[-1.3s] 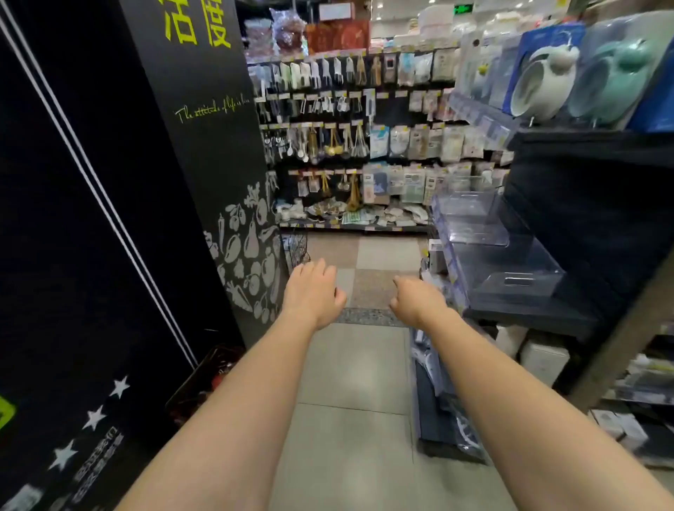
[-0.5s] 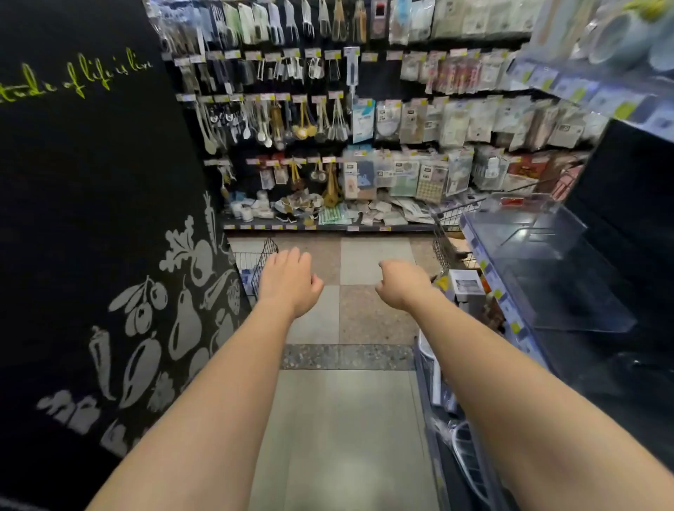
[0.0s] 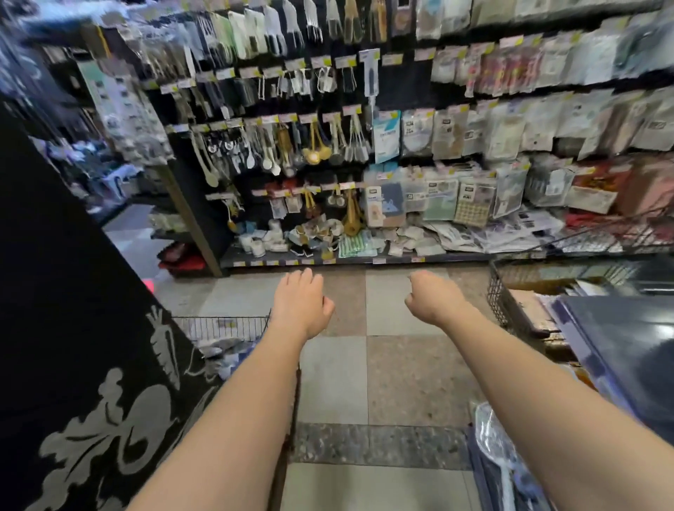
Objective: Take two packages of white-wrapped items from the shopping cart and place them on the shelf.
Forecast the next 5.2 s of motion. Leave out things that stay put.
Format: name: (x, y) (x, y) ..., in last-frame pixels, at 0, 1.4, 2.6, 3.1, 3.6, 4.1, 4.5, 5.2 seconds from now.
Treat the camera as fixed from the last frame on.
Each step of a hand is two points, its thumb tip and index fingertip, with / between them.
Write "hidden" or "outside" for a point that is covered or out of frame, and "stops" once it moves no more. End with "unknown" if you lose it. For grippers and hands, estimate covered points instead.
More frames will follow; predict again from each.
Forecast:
left hand: (325, 295)/(315, 291) (480, 175)/(477, 175) (637, 226)/(642, 232) (643, 235)/(649, 244) (655, 226)/(662, 236) outside outside (670, 229)/outside
right hand: (411, 295)/(413, 287) (512, 191)/(518, 195) (614, 254)/(614, 266) (604, 255)/(600, 268) (611, 248)/(607, 260) (663, 237)/(664, 254) (647, 228)/(653, 243) (629, 251)/(628, 261)

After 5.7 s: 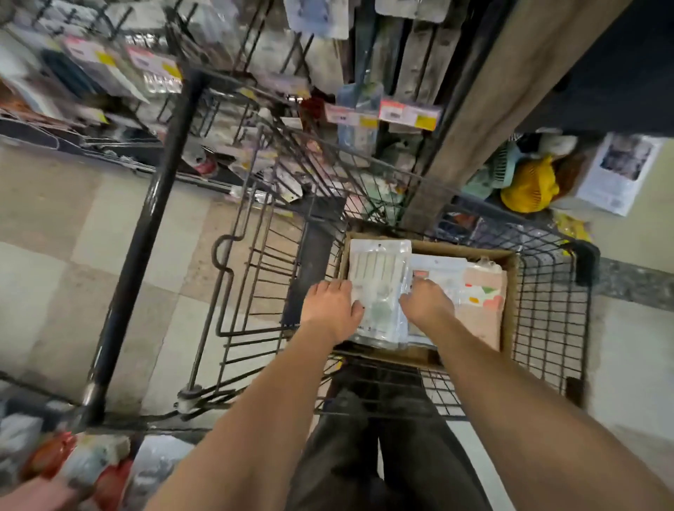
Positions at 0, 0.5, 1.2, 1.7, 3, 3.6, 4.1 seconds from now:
white dishcloth package: (379, 290) (381, 287) (430, 294) (439, 299) (645, 341) outside outside
white dishcloth package: hidden hidden (374, 289) (379, 291) (513, 301) outside outside
left hand: (358, 299)/(346, 287) (365, 301)/(355, 292) (382, 298)/(352, 281) (387, 293)/(356, 283) (505, 301)/(496, 272) outside outside
right hand: (403, 293)/(412, 287) (393, 291)/(403, 287) (442, 295)/(448, 288) (450, 299)/(458, 293) outside outside outside

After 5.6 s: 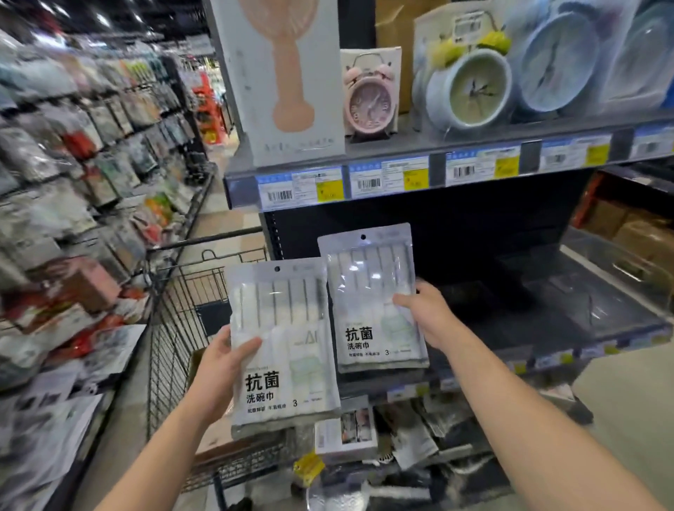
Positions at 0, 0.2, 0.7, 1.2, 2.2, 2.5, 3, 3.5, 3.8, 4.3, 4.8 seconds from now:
white dishcloth package: (282, 342) (289, 328) (315, 315) (352, 300) (363, 319) (363, 317) (371, 310) stops
left hand: (263, 346)/(255, 330) (268, 326)/(263, 313) (301, 313)/(288, 300) (356, 288)/(323, 283) (356, 312)/(329, 295) (349, 309)/(332, 287) (214, 395)/(199, 377) (12, 491)/(7, 477) (13, 441)/(9, 437) (73, 327)/(79, 321) (128, 297)/(137, 295)
right hand: (392, 302)/(391, 287) (381, 300)/(382, 284) (380, 312)/(379, 291) (389, 285)/(384, 283) (391, 307)/(389, 287) (374, 309)/(376, 278) (253, 361)/(244, 336) (93, 446)/(97, 430) (88, 410)/(97, 407) (129, 327)/(136, 328) (163, 320)/(179, 319)

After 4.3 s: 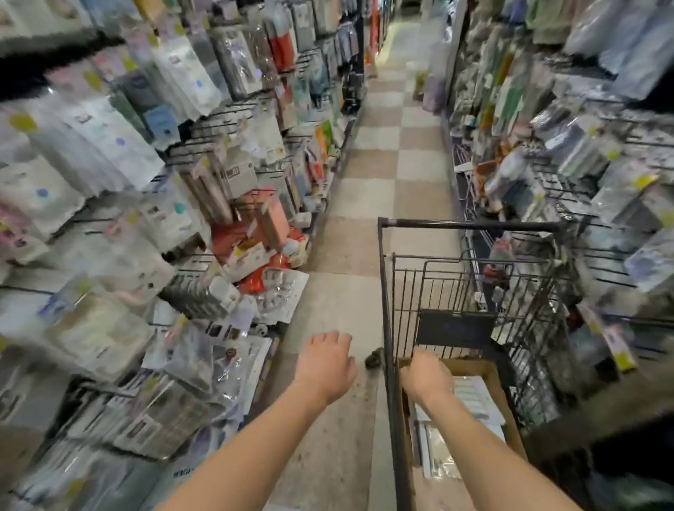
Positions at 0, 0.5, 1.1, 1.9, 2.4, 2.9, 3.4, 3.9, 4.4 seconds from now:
white dishcloth package: (469, 398) (469, 398) (469, 398) (469, 398) (462, 408) (468, 431) (470, 428) (498, 420) outside
white dishcloth package: hidden hidden hidden hidden (462, 372) (456, 389) (462, 386) (481, 346) (540, 393)
left hand: (352, 356)/(348, 340) (393, 310)/(396, 303) (450, 346)/(455, 340) (449, 376)/(453, 375) (448, 382)/(450, 376) (454, 398)/(452, 381) (456, 382)/(460, 377) (475, 337)/(485, 332) (542, 376)/(562, 372)
right hand: (406, 367)/(409, 367) (438, 360)/(450, 358) (472, 402)/(483, 406) (459, 397)/(464, 413) (467, 416)/(470, 423) (471, 441)/(479, 447) (471, 438)/(483, 446) (497, 424)/(517, 445) outside

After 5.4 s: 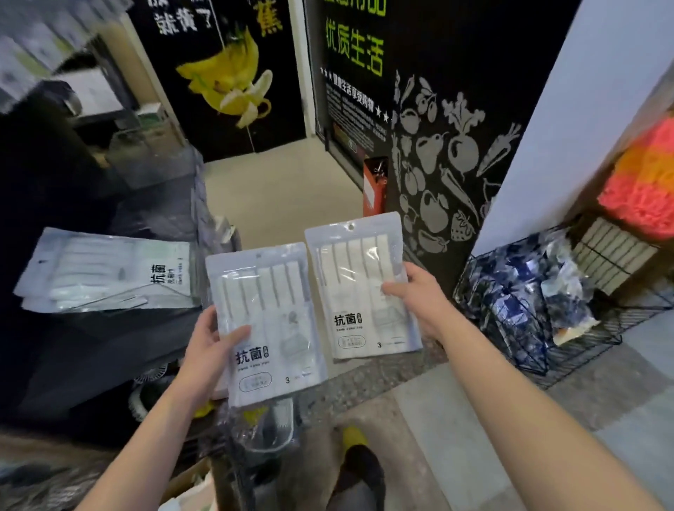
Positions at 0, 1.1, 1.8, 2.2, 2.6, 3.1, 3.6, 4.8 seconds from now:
white dishcloth package: (363, 287) (217, 163) (120, 222) (118, 253) (120, 229) hidden hidden hidden
white dishcloth package: (268, 325) (189, 211) (154, 295) (125, 304) (118, 252) (114, 263) (113, 263) (115, 277)
left hand: (247, 328)/(234, 305) (181, 213)/(158, 206) (159, 302)/(121, 311) (131, 308)/(92, 330) (117, 246)/(76, 267) (103, 255)/(71, 280) (105, 258)/(75, 278) (128, 278)/(94, 282)
right hand: (385, 289)/(381, 270) (226, 163)/(216, 158) (128, 214)/(103, 206) (130, 246)/(99, 247) (124, 238)/(102, 238) (118, 235)/(95, 239) (126, 250)/(82, 229) (125, 251)/(85, 249)

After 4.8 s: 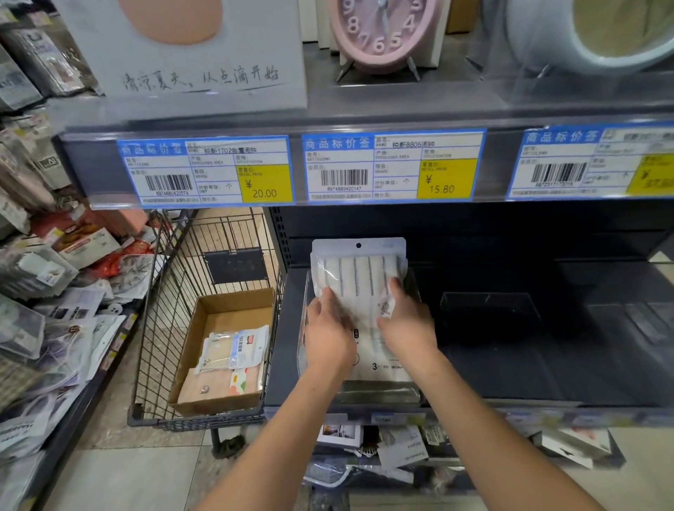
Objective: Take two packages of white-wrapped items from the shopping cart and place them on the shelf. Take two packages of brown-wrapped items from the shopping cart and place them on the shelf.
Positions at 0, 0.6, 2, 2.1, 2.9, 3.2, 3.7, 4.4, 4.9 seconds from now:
white dishcloth package: (360, 311) (361, 311) hidden hidden hidden hidden (243, 263) hidden hidden
left hand: (336, 325)/(335, 296) (343, 311)/(320, 280) outside outside (52, 299)/(61, 294) (94, 283)/(109, 275) (138, 281)/(154, 277) (197, 294)/(210, 293) (215, 316)/(225, 314)
right hand: (389, 316)/(391, 279) (385, 318)/(394, 277) (43, 425)/(51, 410) (24, 422)/(36, 403) (112, 308)/(130, 295) (136, 306)/(158, 299) (150, 319)/(174, 319) (202, 337)/(214, 344) (221, 351)/(232, 362)

